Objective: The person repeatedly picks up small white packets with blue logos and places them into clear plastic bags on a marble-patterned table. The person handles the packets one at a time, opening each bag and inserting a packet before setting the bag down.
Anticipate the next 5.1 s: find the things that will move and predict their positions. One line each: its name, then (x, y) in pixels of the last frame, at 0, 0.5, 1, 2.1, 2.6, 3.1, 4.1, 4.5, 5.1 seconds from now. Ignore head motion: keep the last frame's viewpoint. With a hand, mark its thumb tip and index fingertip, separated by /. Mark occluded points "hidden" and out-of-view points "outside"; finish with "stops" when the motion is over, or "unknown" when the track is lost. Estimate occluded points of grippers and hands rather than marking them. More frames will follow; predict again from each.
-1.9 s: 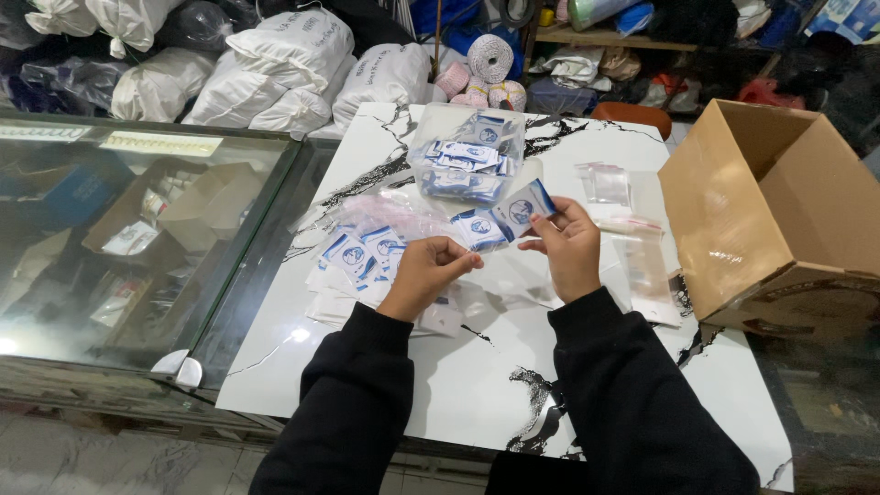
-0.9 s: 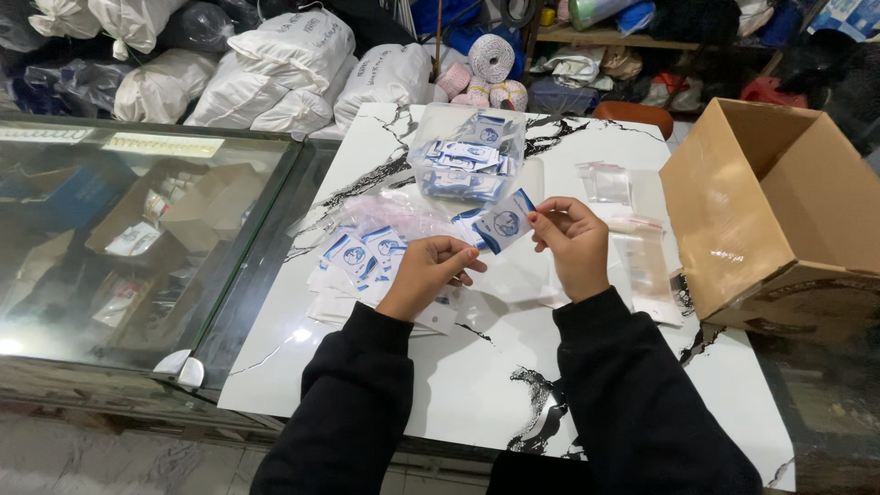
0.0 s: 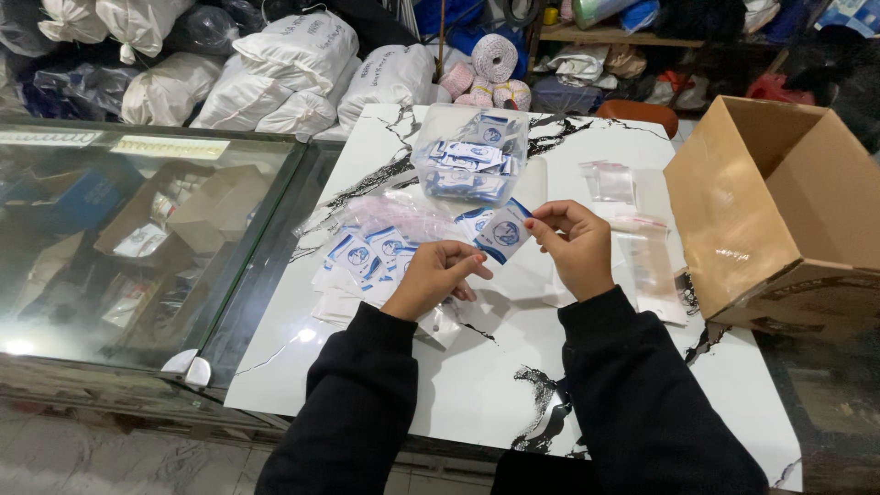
white packet with blue logo: (503, 231) (495, 242) (477, 260) (487, 259) (484, 263) (481, 266) (478, 279) stops
right hand: (527, 222)/(534, 215) (514, 231)/(519, 224) (503, 240)/(499, 244) (507, 240)/(507, 234) (505, 238)/(508, 236) (503, 241)/(508, 233) (498, 256)/(499, 220) (501, 258)/(495, 222) (496, 264)/(491, 223)

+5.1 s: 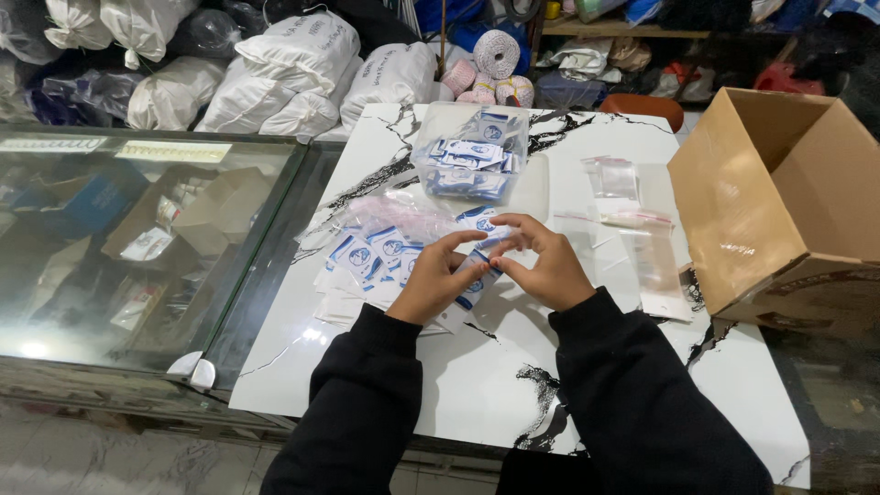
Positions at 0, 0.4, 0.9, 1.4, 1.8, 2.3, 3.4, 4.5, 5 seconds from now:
white packet with blue logo: (474, 279) (473, 280) (398, 245) (386, 250) (386, 250) hidden hidden hidden hidden
small clear plastic bag: (467, 286) (465, 289) (394, 258) hidden hidden hidden hidden hidden hidden
white packet with blue logo: (480, 221) (480, 221) (480, 221) (480, 221) (480, 221) (482, 231) (511, 208) (510, 214) (508, 225)
small clear plastic bag: hidden hidden (563, 270) (554, 261) (495, 271) (465, 263) (453, 289) (446, 293) (449, 296)
left hand: (484, 266)/(483, 241) (484, 268)/(489, 247) (404, 239)/(394, 221) (468, 253)/(464, 230) (471, 249)/(475, 243) (452, 240)/(453, 250) (468, 248)/(470, 241) (476, 251)/(477, 247) (480, 256)/(481, 249)
right hand: (496, 263)/(490, 221) (503, 243)/(513, 205) (535, 227)/(539, 210) (526, 234)/(534, 225) (495, 234)/(492, 222) (491, 258)/(483, 245) (517, 225)/(519, 212) (534, 221)/(543, 198) (534, 223)/(533, 201)

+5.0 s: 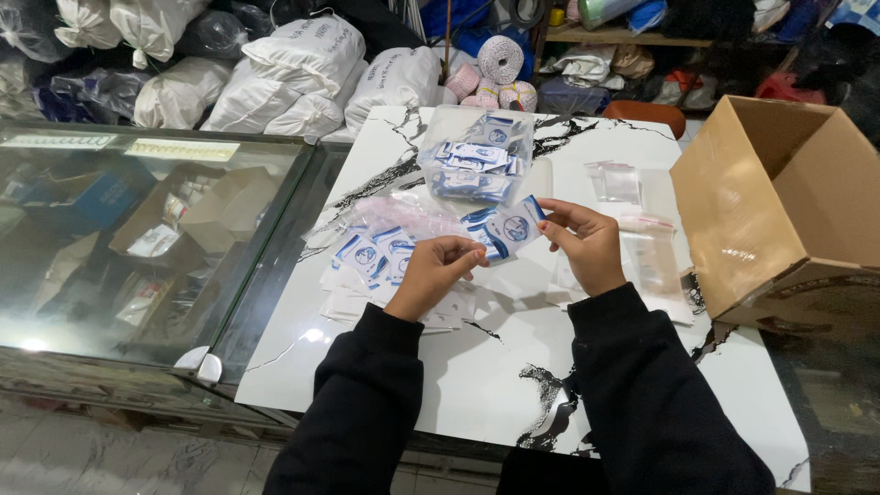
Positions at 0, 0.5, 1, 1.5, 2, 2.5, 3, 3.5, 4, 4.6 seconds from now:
white packet with blue logo: (514, 226) (518, 228) (509, 233) (511, 235) (509, 243) (494, 243) (481, 272) stops
right hand: (539, 224)/(539, 202) (542, 221)/(541, 199) (535, 227)/(533, 205) (534, 228)/(532, 207) (529, 233)/(525, 214) (515, 235)/(516, 222) (493, 256)/(498, 248) (505, 251)/(506, 248) stops

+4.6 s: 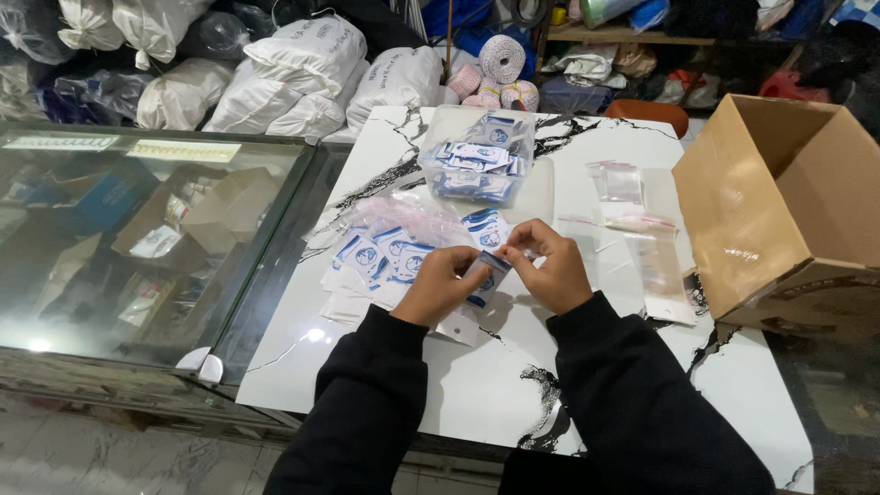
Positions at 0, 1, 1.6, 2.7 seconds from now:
left hand: (489, 269)/(489, 263) (489, 270)/(488, 264) (486, 268)/(487, 265) (495, 281)/(493, 285)
right hand: (504, 248)/(511, 245) (501, 261)/(508, 226) (498, 267)/(499, 224) (502, 255)/(504, 222)

